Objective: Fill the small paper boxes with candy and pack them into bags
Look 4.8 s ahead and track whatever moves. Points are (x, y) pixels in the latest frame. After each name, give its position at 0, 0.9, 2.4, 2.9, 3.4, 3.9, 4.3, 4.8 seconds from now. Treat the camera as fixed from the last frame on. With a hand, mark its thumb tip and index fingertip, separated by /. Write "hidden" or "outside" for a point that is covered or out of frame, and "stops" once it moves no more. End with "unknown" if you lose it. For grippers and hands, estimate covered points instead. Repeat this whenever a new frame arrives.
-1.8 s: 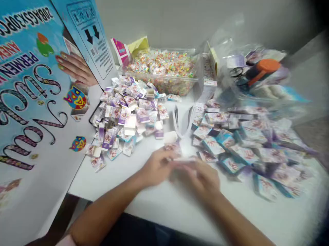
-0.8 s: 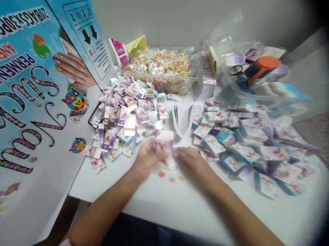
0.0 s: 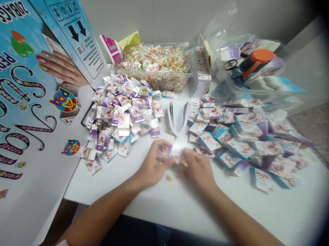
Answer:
small purple and white paper box: (164, 150) (169, 156) (172, 162) (167, 159) (166, 164) (169, 170) (164, 168) (187, 165)
left hand: (174, 159)/(169, 147) (181, 163)/(171, 153) (181, 170)/(177, 160) (167, 155)/(168, 150) (161, 145)/(173, 156) (166, 151)/(177, 158) (157, 148)/(170, 156) (162, 149)/(165, 153)
right hand: (184, 149)/(184, 165) (182, 161)/(184, 160) (178, 167)/(171, 162) (172, 169)/(167, 159) (171, 174)/(165, 171) (172, 166)/(170, 170) (171, 175)/(162, 165) (186, 156)/(186, 155)

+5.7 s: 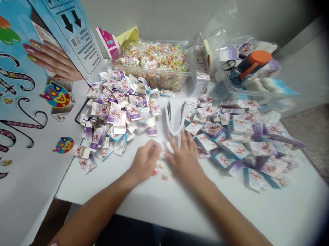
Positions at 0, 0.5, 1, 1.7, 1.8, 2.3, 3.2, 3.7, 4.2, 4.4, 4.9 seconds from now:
colorful nail sticker sheet: hidden hidden hidden (208, 144) (209, 145) (191, 156) (163, 172) (173, 161) (175, 162) (175, 163) (178, 162)
left hand: (161, 145)/(162, 152) (162, 147)/(162, 155) (164, 149)/(162, 156) (163, 151)/(161, 153) (160, 148)/(159, 149) (180, 179)/(178, 177) (160, 148)/(176, 170) (178, 169)/(176, 173) (178, 174)/(177, 172) (179, 174)/(178, 173) (177, 170)/(178, 175)
right hand: (166, 152)/(167, 136) (169, 153)/(174, 136) (181, 152)/(179, 144) (213, 152)/(228, 152) (219, 150)/(235, 143) (200, 150)/(195, 150) (168, 168)/(167, 155) (178, 159)/(174, 166) (184, 158)/(177, 161) (184, 158)/(177, 160) (186, 157)/(181, 162)

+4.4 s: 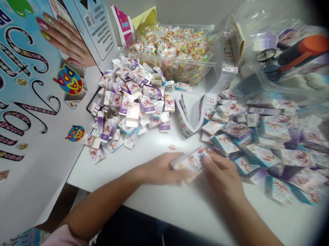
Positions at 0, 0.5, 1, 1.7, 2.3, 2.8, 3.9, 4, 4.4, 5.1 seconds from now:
small purple and white paper box: (164, 123) (164, 123) (164, 123) (166, 121) (163, 139) (169, 138) (183, 166) (182, 166) (186, 167) (184, 160)
colorful nail sticker sheet: (191, 163) (194, 162) (183, 158) (209, 149) (187, 152) (192, 153) (194, 161) (190, 161) (198, 161) hidden
left hand: (197, 175)/(193, 173) (194, 171)/(193, 176) (178, 162)/(186, 169) (165, 143)/(169, 132) (155, 140)/(166, 138) (169, 142)/(173, 137) (198, 184)/(189, 172) (195, 180)/(187, 171) (194, 179)/(184, 173) (189, 170)/(188, 159)
right hand: (202, 159)/(194, 160) (204, 157)/(197, 162) (191, 170)/(184, 156) (215, 157)/(205, 157) (185, 165)/(181, 159) (197, 161)/(194, 165) (198, 164)/(199, 156) (195, 164)/(195, 159) (193, 165)/(198, 154) (185, 170)/(183, 160)

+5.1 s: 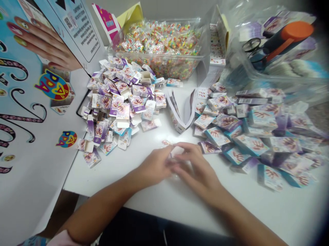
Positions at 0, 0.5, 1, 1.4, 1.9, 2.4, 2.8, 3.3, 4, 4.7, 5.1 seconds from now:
small purple and white paper box: (174, 157) (172, 154) (169, 159) (168, 158) (166, 166) (171, 166) (171, 166) (165, 158) hidden hidden hidden
colorful nail sticker sheet: hidden hidden hidden hidden hidden hidden hidden hidden hidden (174, 145) (188, 143)
left hand: (181, 166)/(181, 156) (175, 154)/(180, 155) (171, 155)/(179, 157) (171, 155)/(176, 158) (174, 157)/(179, 155) (173, 149)/(183, 150) (171, 147)/(182, 149) (159, 137)/(176, 144) (150, 134)/(161, 134) (163, 146)/(161, 132) (174, 154)/(170, 156)
right hand: (177, 167)/(173, 158) (177, 170)/(172, 157) (175, 170)/(169, 160) (177, 169)/(173, 159) (175, 172)/(171, 161) (178, 162)/(176, 161) (176, 165)/(172, 165) (173, 167)/(165, 157) (190, 145)/(191, 139) (179, 164)/(182, 170) (202, 139)/(203, 134)

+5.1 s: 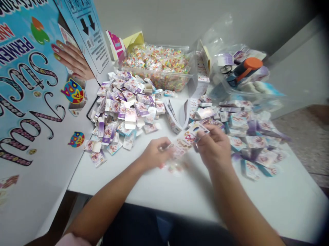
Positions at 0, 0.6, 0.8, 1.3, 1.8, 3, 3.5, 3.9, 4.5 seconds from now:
small purple and white paper box: (151, 128) (151, 128) (151, 128) (151, 128) (151, 128) (150, 129) (155, 135) (155, 139) (163, 149)
colorful nail sticker sheet: (188, 139) (175, 151) (177, 148) (176, 148) (182, 137) (180, 133) (174, 133) (176, 133) (172, 140)
left hand: (177, 148)/(173, 152) (177, 141)/(176, 140) (180, 143)/(180, 144) (176, 140)/(177, 143) (177, 145)/(178, 145) (156, 135)/(155, 128) (156, 138)/(154, 131) (156, 141)/(155, 135) (172, 153)/(165, 149)
right hand: (199, 134)/(199, 131) (179, 158)/(172, 144) (182, 151)/(181, 138) (181, 143)/(178, 144) (186, 134)/(186, 135) (183, 140)/(175, 139) (166, 143)/(167, 143) (174, 139)/(178, 144) (175, 143)/(171, 139)

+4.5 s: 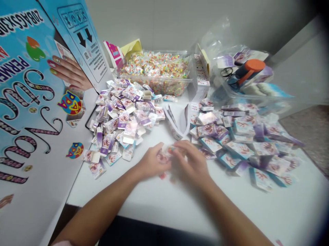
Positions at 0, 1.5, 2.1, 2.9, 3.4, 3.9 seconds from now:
left hand: (172, 163)/(166, 159) (171, 161)/(172, 151) (165, 147)/(167, 150) (155, 140)/(168, 150) (156, 142)/(171, 147) (158, 142)/(172, 149)
right hand: (175, 153)/(171, 149) (168, 156)/(163, 160) (170, 156)/(171, 150) (166, 159)/(163, 156) (167, 154)/(165, 157) (164, 156)/(164, 156)

